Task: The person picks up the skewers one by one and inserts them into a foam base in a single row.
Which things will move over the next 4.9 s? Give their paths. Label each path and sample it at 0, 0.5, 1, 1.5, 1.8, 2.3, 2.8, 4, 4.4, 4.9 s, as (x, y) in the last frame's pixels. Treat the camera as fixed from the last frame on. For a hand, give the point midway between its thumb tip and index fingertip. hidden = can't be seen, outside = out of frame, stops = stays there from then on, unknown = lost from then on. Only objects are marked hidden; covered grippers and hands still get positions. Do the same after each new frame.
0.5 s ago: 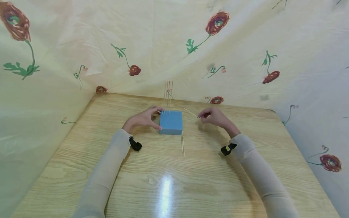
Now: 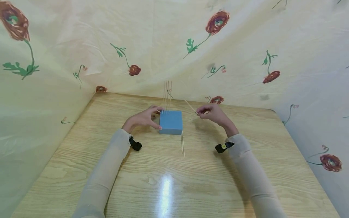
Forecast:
thin wooden skewer: (198, 114) (195, 109) (190, 103) (186, 100) (183, 98) (180, 98) (177, 98) (175, 97) (173, 98) (172, 99)
right hand: (203, 113) (201, 109) (195, 105) (191, 101) (189, 100) (186, 98) (182, 98) (179, 99) (178, 100) (177, 102)

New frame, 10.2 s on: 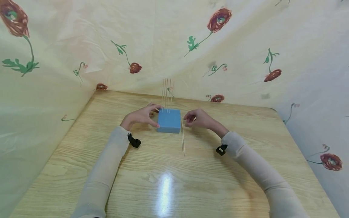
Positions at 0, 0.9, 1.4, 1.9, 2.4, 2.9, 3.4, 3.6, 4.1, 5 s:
thin wooden skewer: (183, 140) (183, 138) (189, 134) (196, 130) (202, 127) (204, 127) (205, 128) (205, 128) (204, 127) (204, 125)
right hand: (190, 123) (188, 128) (192, 128) (199, 128) (205, 126) (207, 127) (208, 127) (208, 127) (209, 127) (207, 124)

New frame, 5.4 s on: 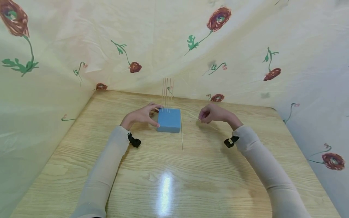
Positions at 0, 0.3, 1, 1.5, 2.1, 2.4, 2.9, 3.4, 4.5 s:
thin wooden skewer: (203, 121) (202, 118) (200, 111) (198, 104) (194, 96) (190, 94) (184, 94) (182, 95) (180, 95)
right hand: (207, 120) (206, 118) (205, 111) (204, 105) (199, 96) (196, 94) (189, 94) (188, 94) (186, 95)

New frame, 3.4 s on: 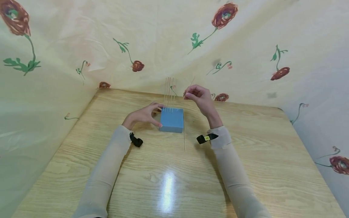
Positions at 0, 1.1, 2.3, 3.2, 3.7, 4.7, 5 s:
thin wooden skewer: (185, 94) (183, 95) (179, 95) stops
right hand: (191, 93) (189, 94) (184, 96) stops

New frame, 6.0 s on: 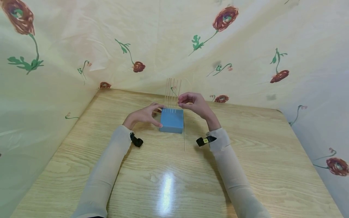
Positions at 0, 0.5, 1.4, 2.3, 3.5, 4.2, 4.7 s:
thin wooden skewer: (184, 134) (184, 134) (184, 134) (184, 133) (197, 126) (199, 125) (200, 126)
right hand: (184, 102) (187, 107) (192, 121) (190, 127) (199, 125) (202, 125) (203, 126)

